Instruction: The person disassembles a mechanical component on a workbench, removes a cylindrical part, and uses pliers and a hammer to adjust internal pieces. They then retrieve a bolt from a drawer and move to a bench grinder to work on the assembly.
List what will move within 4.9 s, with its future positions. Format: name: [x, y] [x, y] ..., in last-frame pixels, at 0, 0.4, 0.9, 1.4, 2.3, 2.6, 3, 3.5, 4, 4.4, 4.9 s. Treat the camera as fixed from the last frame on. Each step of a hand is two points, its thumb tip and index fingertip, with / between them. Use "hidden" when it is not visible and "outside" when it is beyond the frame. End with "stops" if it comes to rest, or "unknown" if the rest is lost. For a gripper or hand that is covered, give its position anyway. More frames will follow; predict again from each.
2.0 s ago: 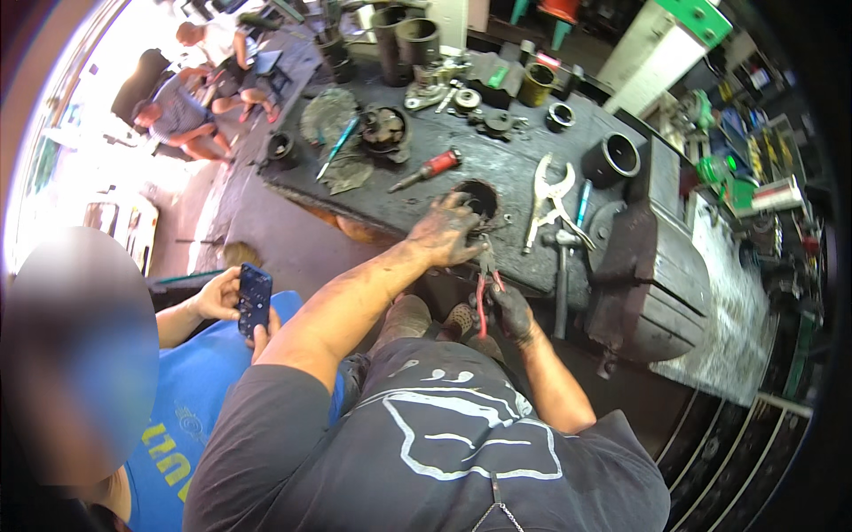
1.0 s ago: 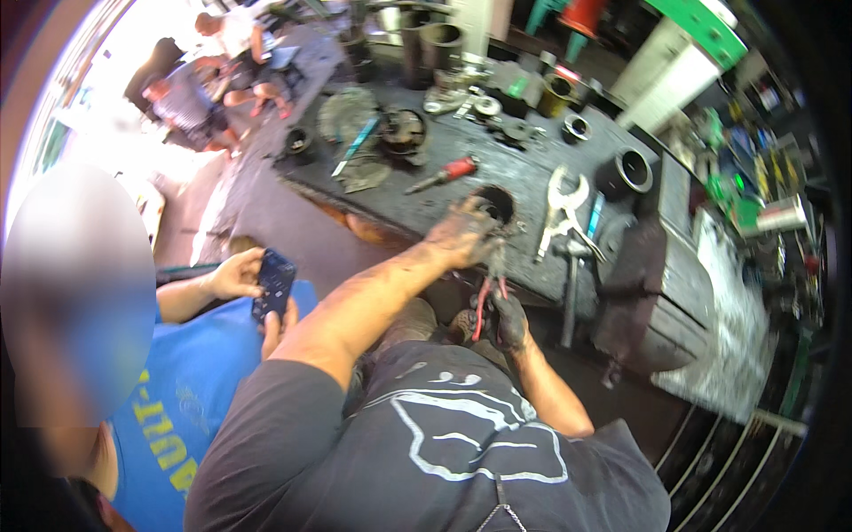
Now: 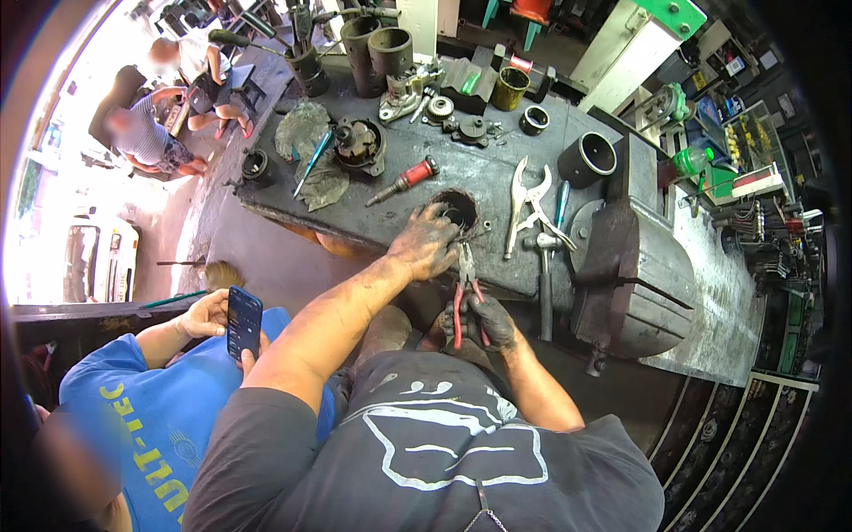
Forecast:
red-handled pliers: [467, 287] [493, 285] [499, 277] [474, 287] [479, 288] [475, 286] [503, 276] [543, 222] [531, 208] stops
right hand: [474, 298]/[459, 300] [498, 283]/[489, 292] [506, 277]/[497, 286] [481, 299]/[466, 304] [487, 285]/[475, 293] [482, 290]/[468, 295] [508, 271]/[501, 282] [530, 228]/[544, 218] [462, 240]/[469, 232] [468, 238]/[473, 234] [476, 233]/[483, 232]

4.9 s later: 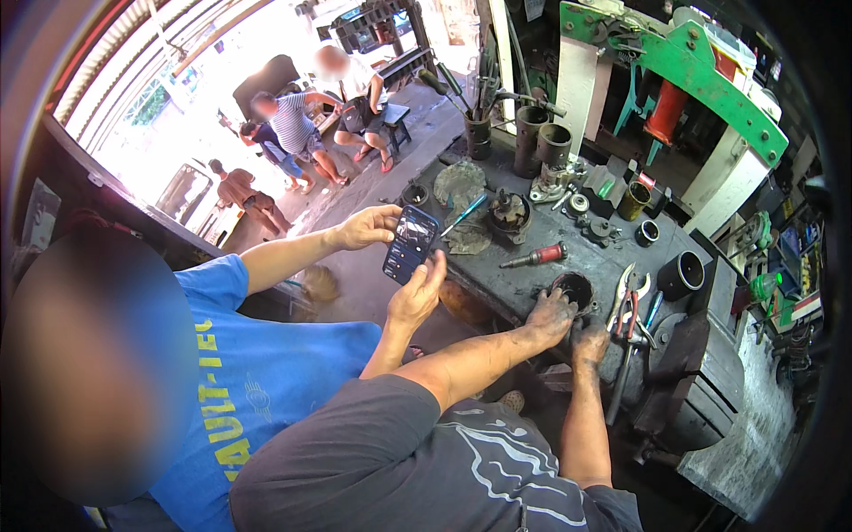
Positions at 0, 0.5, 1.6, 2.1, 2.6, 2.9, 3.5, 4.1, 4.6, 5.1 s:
right hand: [579, 318]/[585, 320] [578, 318]/[585, 318] [579, 319]/[584, 318] [581, 319]/[584, 318] [490, 157]/[474, 98] [390, 114]/[366, 56] [484, 170]/[461, 125] [564, 286]/[573, 270] [573, 321]/[577, 317] [576, 322]/[580, 323]

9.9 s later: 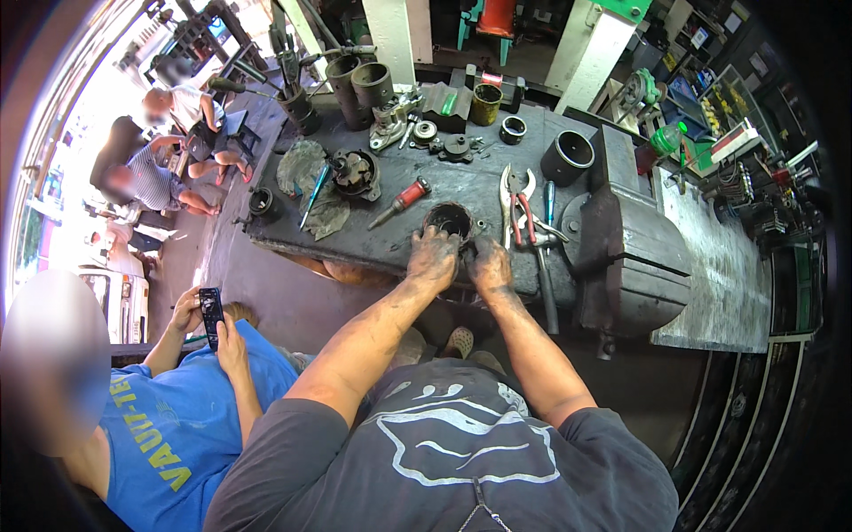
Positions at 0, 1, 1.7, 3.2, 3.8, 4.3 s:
round ribbed metal housing: [449, 225] [451, 241] stops
left hand: [451, 256]/[451, 244] [438, 233]/[430, 224] [441, 236]/[433, 219] [434, 228]/[434, 216] stops
right hand: [470, 253]/[472, 242] [455, 270]/[462, 215] stops

